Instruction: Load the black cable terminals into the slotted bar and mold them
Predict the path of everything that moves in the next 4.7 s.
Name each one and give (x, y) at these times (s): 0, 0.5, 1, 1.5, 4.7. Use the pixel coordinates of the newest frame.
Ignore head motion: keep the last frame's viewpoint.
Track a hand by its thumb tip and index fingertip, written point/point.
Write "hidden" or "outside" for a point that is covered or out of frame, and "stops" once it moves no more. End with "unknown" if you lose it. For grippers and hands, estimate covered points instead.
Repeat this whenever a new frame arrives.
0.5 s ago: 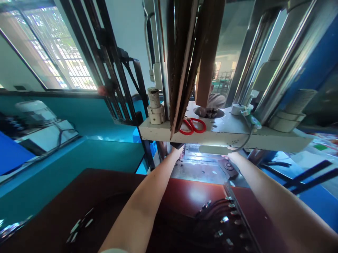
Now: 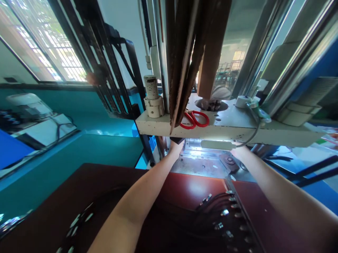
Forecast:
bundle of black cables with metal terminals: (80, 223) (80, 223) (80, 223) (80, 223) (98, 211)
slotted metal bar: hidden (294, 226) (302, 241) (320, 252) (260, 204)
white plastic molding runner: hidden (287, 219) (290, 230) (322, 228) hidden

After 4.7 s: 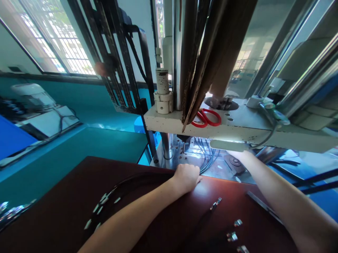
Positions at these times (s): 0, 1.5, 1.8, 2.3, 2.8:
bundle of black cables with metal terminals: (101, 205) (109, 206) (109, 207) (103, 211) (98, 216)
left hand: (203, 177)/(195, 175) (223, 157)/(221, 144) (224, 156)/(221, 144) (227, 159)/(222, 144) (220, 152)/(218, 139)

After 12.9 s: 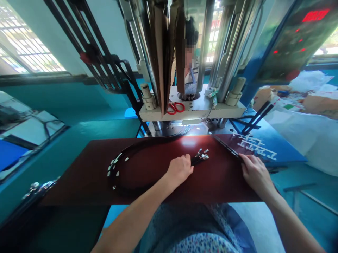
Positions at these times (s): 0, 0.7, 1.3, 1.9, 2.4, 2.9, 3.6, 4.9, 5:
slotted metal bar: (233, 153) (234, 156) (234, 156) (234, 156) (234, 156) (222, 156) (208, 155) (211, 155) (211, 155)
left hand: (191, 166)/(188, 161) (204, 158)/(200, 165) (210, 153)/(207, 158) (207, 160)/(203, 159) (212, 164)/(208, 168) (214, 169)/(207, 173) (214, 174)/(209, 178) (210, 171)/(205, 166) (210, 170)/(205, 166)
right hand: (244, 162)/(240, 154) (209, 146)/(202, 140) (201, 147)/(199, 136) (210, 158)/(209, 161) (220, 160)/(220, 157) (231, 169)/(228, 167) (216, 167)/(213, 159) stops

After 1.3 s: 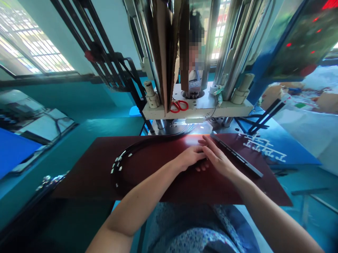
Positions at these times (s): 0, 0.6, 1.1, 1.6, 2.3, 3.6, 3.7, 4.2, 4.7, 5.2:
slotted metal bar: (238, 157) (238, 157) (238, 157) (226, 156) (211, 155) stops
left hand: (213, 153)/(210, 158) (210, 160)/(206, 158) (216, 165)/(211, 168) (217, 170)/(210, 174) (217, 174)/(212, 178) (213, 171)/(209, 166) (213, 171)/(208, 166) (212, 168)/(208, 170) stops
right hand: (204, 146)/(202, 135) (213, 158)/(213, 161) (224, 160)/(224, 157) (235, 170)/(232, 167) (220, 167)/(216, 159) (222, 167)/(218, 160) (222, 167)/(217, 160) (222, 168)/(217, 161) (221, 168)/(216, 160) (219, 168)/(215, 159)

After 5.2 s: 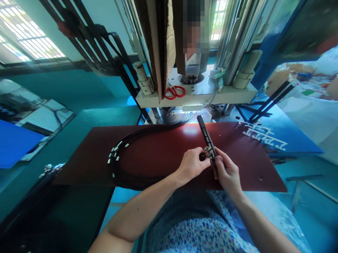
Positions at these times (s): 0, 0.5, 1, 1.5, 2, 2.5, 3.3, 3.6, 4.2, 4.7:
left hand: (210, 158)/(206, 160) (202, 143)/(200, 148) (203, 149)/(203, 153) (209, 161)/(206, 162) (208, 159)/(204, 159) (199, 144)/(198, 146) (207, 151)/(202, 153) (211, 154)/(207, 154) (201, 137)/(201, 144) (209, 149)/(205, 152)

